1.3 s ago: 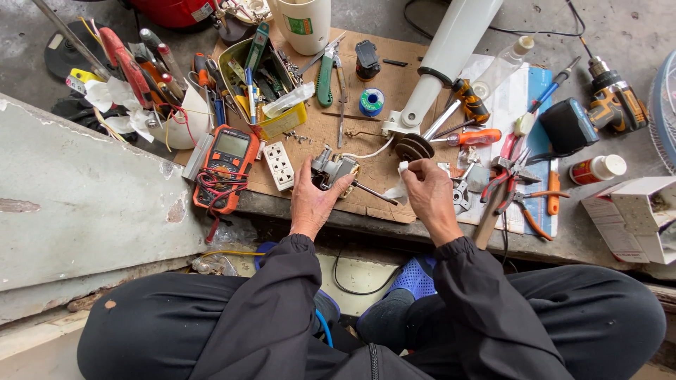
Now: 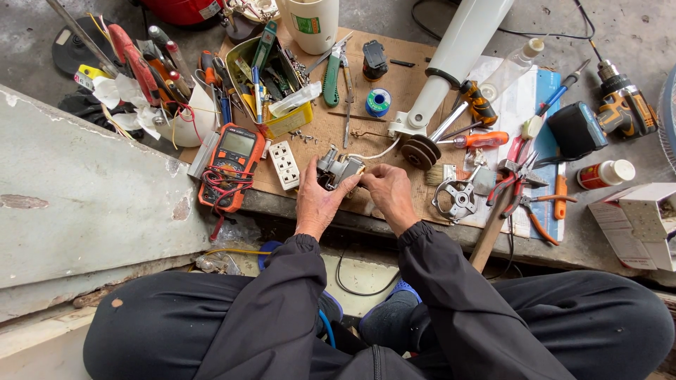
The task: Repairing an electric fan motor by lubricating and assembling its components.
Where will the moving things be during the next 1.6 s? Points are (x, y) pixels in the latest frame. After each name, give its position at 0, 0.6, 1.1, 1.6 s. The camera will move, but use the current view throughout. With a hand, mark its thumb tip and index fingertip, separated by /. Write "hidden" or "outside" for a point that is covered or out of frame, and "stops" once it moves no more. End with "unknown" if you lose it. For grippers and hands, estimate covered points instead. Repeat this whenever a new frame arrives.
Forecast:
small crumpled plastic grease packet: (372, 205) (409, 179) (421, 175) (421, 175)
right hand: (364, 179)/(363, 177) (407, 186)/(402, 179) (361, 190)/(367, 187) (440, 169)/(438, 174)

